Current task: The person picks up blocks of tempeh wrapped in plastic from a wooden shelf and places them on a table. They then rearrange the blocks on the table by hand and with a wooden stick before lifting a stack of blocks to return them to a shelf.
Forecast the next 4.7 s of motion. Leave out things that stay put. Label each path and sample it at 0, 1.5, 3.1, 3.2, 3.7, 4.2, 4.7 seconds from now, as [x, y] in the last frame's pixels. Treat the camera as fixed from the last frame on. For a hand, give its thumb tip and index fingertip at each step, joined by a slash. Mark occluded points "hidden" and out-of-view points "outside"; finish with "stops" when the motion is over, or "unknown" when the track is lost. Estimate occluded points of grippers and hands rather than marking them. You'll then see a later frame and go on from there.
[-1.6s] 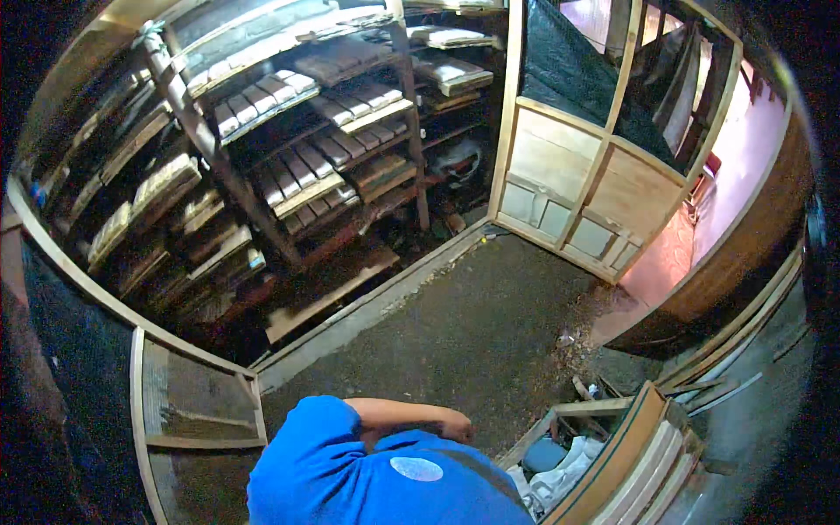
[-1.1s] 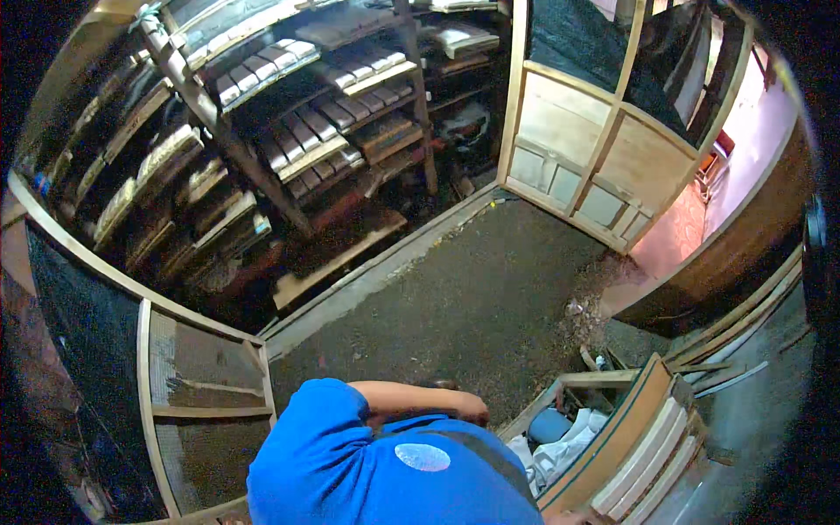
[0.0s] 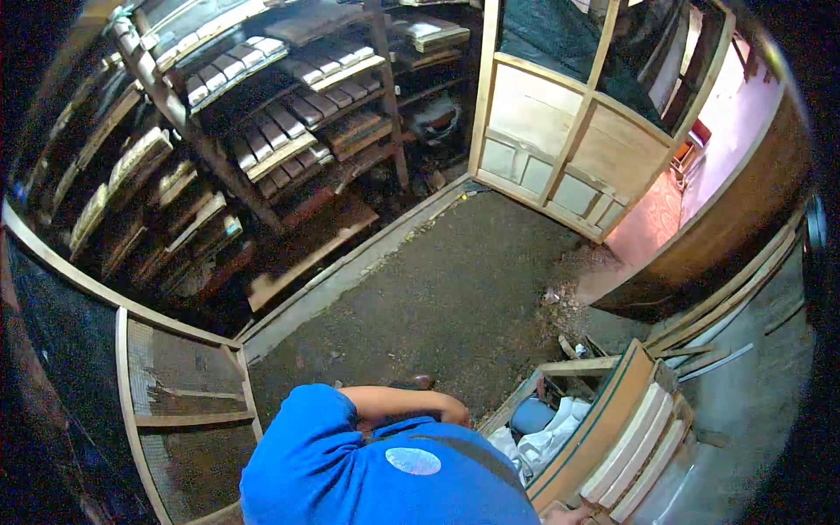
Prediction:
left hand: [453, 437]/[455, 433] [450, 449]/[463, 447] [450, 437]/[458, 435] [453, 442]/[457, 439] [441, 438]/[450, 438] [408, 366]/[426, 371] [403, 325]/[412, 331]
right hand: [579, 480]/[581, 477] [590, 469]/[590, 466] [571, 400]/[567, 398] [575, 408]/[571, 405] [584, 446]/[578, 441] [569, 488]/[566, 477] [510, 485]/[524, 490]

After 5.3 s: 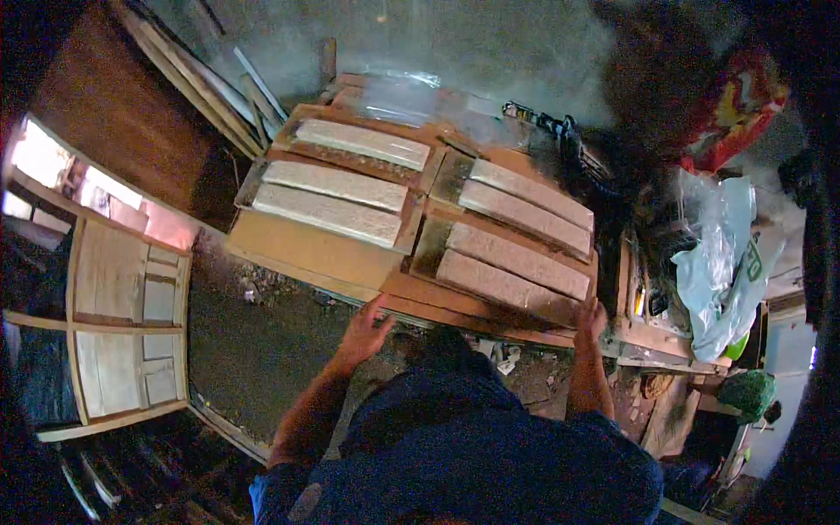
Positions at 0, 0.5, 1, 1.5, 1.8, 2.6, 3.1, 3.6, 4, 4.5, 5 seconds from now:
wooden board with two wrapped tempeh blocks: [509, 273] [503, 277] [506, 284] [499, 300] [500, 301] [506, 300] [417, 305] [386, 288] [367, 285] [342, 343] [336, 417]
left hand: [388, 322]/[379, 297] [420, 291]/[398, 262] [424, 296]/[408, 271] [413, 313]/[405, 295] [406, 304]/[403, 295] [394, 306]/[396, 296] [295, 356]/[301, 340] [317, 399]/[313, 383] [342, 416]/[333, 406] [346, 461]/[336, 452] [366, 512]/[353, 505]
right hand: [588, 293]/[583, 296] [587, 306]/[580, 312] [587, 312]/[588, 309] [584, 319]/[585, 320] [585, 326]/[590, 307] [594, 324]/[596, 312] [534, 265]/[522, 270] [472, 194]/[462, 195] [414, 174]/[403, 178] [371, 215]/[360, 220] [347, 288]/[327, 302]

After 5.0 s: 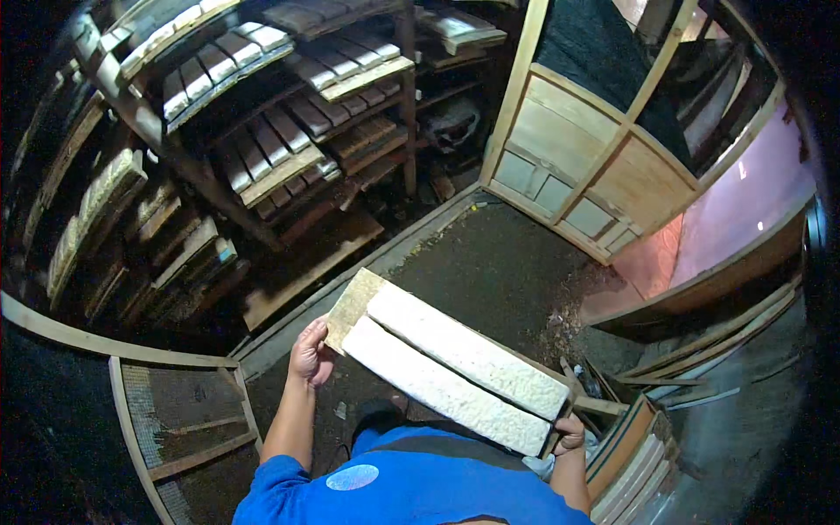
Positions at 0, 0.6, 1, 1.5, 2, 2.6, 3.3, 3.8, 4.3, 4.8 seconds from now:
wooden board with two wrapped tempeh blocks: [449, 364] [408, 328] [418, 301] [417, 289] [360, 115] outside outside outside [111, 9] [111, 11]
left hand: [323, 324]/[335, 312] [278, 290]/[293, 277] [278, 277]/[294, 263] [256, 272]/[283, 253] [296, 320]/[306, 318] [261, 353]/[269, 357] [253, 383]/[264, 385] [262, 399]/[271, 398] [265, 398]/[272, 397] [269, 399]/[275, 398]
right hand: [555, 422]/[545, 394] [519, 397]/[507, 365] [527, 357]/[509, 332] [537, 336]/[523, 323] [527, 217]/[501, 195] outside unknown

